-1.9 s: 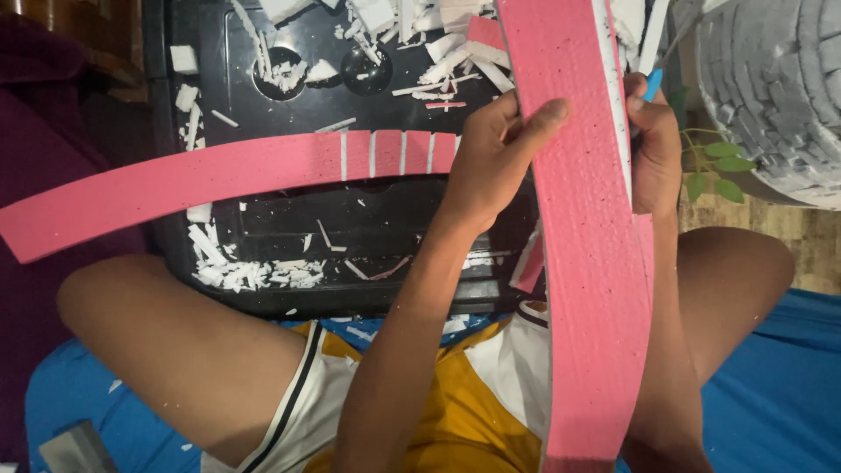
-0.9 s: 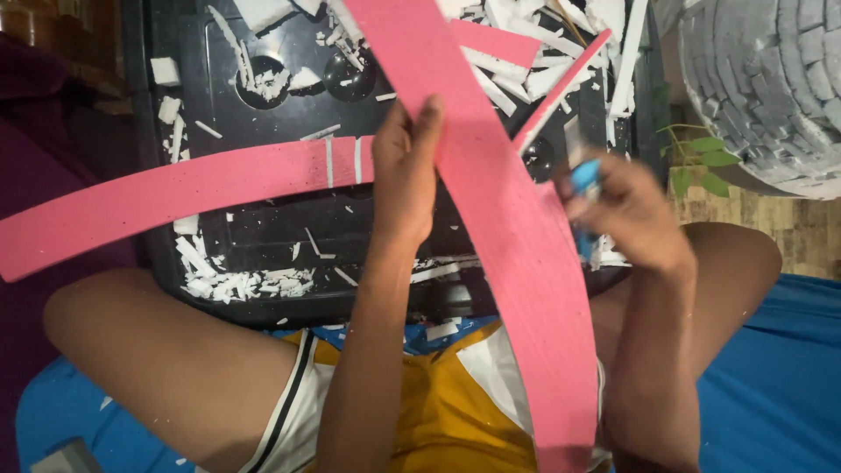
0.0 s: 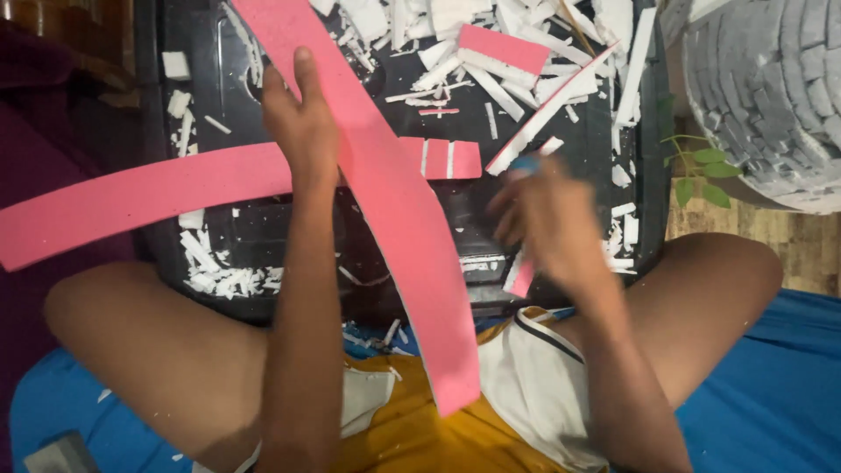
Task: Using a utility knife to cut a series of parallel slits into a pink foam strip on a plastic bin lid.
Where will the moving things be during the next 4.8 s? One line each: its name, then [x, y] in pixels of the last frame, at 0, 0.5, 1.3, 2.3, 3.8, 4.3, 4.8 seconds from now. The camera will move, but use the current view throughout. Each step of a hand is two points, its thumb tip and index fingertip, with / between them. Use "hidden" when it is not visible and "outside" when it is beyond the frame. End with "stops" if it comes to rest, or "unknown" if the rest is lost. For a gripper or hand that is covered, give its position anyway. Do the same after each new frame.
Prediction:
plain pink foam strip: [374, 171] [325, 138] [318, 138] [300, 91] [320, 88] [330, 92] [337, 98]
blue utility knife: [526, 168] [401, 178] [396, 167] [396, 118] [386, 129] [403, 153] [420, 184]
left hand: [295, 54]/[301, 86] [315, 106]/[256, 75] [277, 107]/[237, 93] [314, 110]/[267, 89] [319, 112]/[276, 83] [320, 114]/[278, 82] [322, 117]/[284, 80]
right hand: [522, 186]/[507, 189] [393, 185]/[412, 201] [385, 185]/[404, 181] [380, 121]/[397, 113] [397, 144]/[408, 151] [416, 168]/[426, 173] [433, 200]/[443, 202]

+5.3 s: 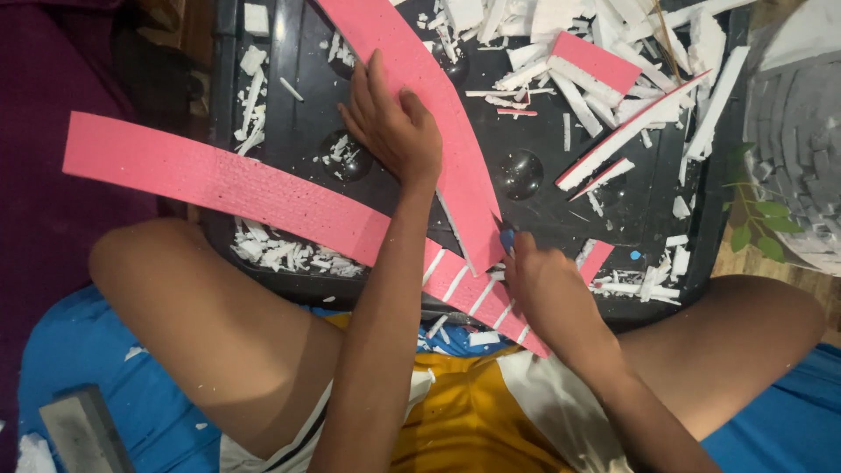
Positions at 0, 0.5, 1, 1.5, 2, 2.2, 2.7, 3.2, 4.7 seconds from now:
plain pink foam strip: [427, 85] [434, 91] [439, 81] [503, 114] [484, 106] [471, 100] [497, 104] [464, 117] [466, 118]
blue utility knife: [507, 239] [522, 276] [623, 209] [632, 152] [678, 159] [701, 144] [603, 162] [523, 171] [531, 249]
long tapered foam offcut: hidden hidden hidden [571, 236] [600, 243] [621, 211] [619, 208] stops
left hand: [400, 96]/[379, 57] [398, 96]/[391, 67] [421, 96]/[383, 67] [491, 138]/[464, 101] [472, 140]/[453, 96] [461, 135]/[434, 86] [482, 154]/[462, 105] [458, 164]/[437, 138] [460, 165]/[439, 136]
right hand: [515, 264]/[527, 267] [538, 305]/[539, 303] [593, 219]/[600, 231] [570, 163]/[596, 164] [630, 157]/[640, 157] [661, 137]/[684, 136] [571, 151]/[573, 164] [512, 181]/[509, 177] [526, 269]/[527, 263]

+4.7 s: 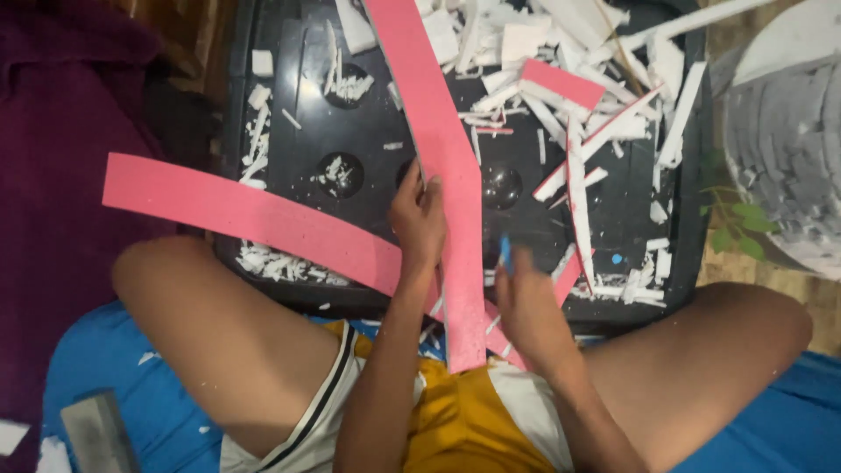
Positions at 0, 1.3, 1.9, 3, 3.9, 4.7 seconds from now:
plain pink foam strip: [440, 138] [520, 158] [367, 206] [304, 206] [376, 318] [378, 346]
blue utility knife: [506, 254] [574, 176] [608, 183] [564, 190] [469, 219] [453, 221]
left hand: [437, 179]/[418, 155] [488, 205]/[485, 169] [303, 195]/[330, 190] [436, 153]/[423, 150] [408, 214]/[392, 225] [407, 217]/[399, 227]
right hand: [501, 271]/[505, 267] [559, 176]/[550, 168] [583, 163]/[593, 178] [559, 174]/[547, 174] [470, 217]/[474, 190] [455, 235]/[459, 209]

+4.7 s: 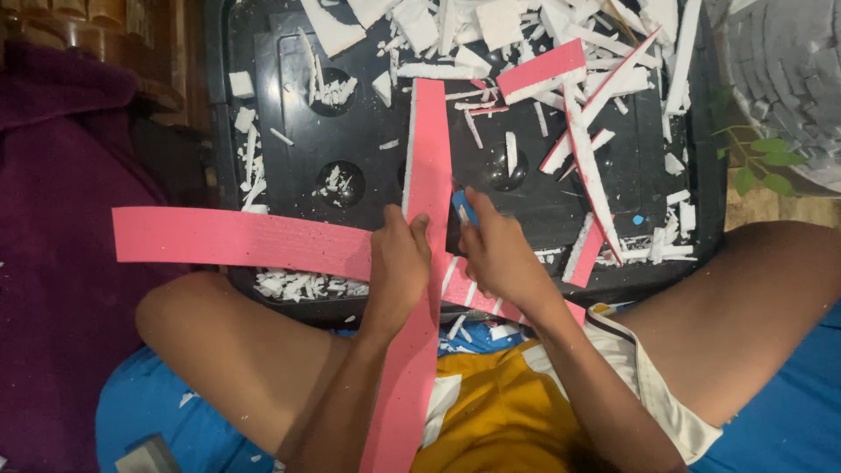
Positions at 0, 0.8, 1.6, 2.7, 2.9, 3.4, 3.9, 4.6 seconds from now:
plain pink foam strip: [410, 348] [445, 331] [461, 313] outside outside [187, 104] stops
pink foam strip with slits: [348, 252] [348, 252] [348, 252] [348, 252] [348, 252] [359, 244] [336, 206] [352, 204]
blue utility knife: [464, 210] [526, 178] [559, 161] [713, 170] [777, 193] [694, 197] [541, 235] [495, 249]
left hand: [416, 214]/[409, 225] [453, 236]/[446, 243] [460, 239]/[465, 251] outside [248, 28]/[262, 41] [466, 285]/[464, 228] [417, 234]/[403, 163] [437, 245]/[430, 180]
right hand: [469, 225]/[467, 197] [497, 180]/[506, 174] [523, 169]/[540, 159] [681, 145]/[668, 148] [810, 167]/[758, 177] [708, 172]/[697, 164] [524, 208]/[513, 202] [482, 206]/[469, 228]

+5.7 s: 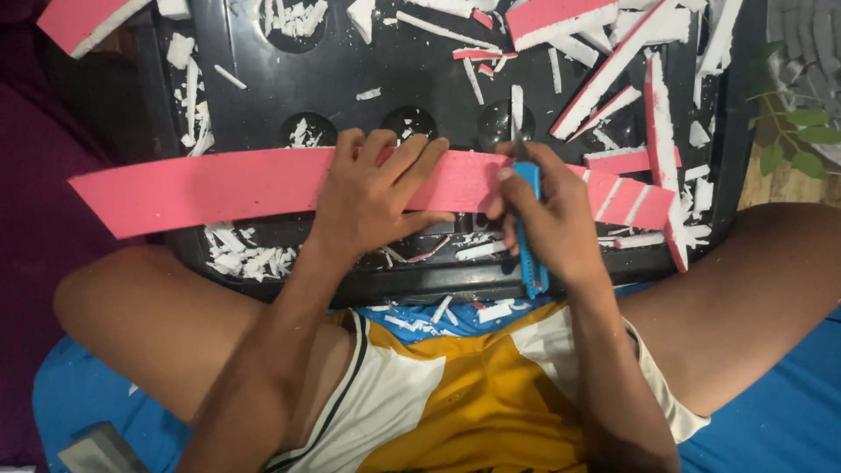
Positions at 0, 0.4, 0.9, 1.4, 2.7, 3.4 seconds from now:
blue utility knife: [528, 210] [507, 234] [478, 236] [475, 237] [479, 231] [474, 252]
right hand: [502, 175]/[495, 153] [503, 190]/[491, 199] [474, 203]/[460, 212] [472, 200]/[457, 213] [482, 188]/[461, 199] [478, 212]/[461, 227]

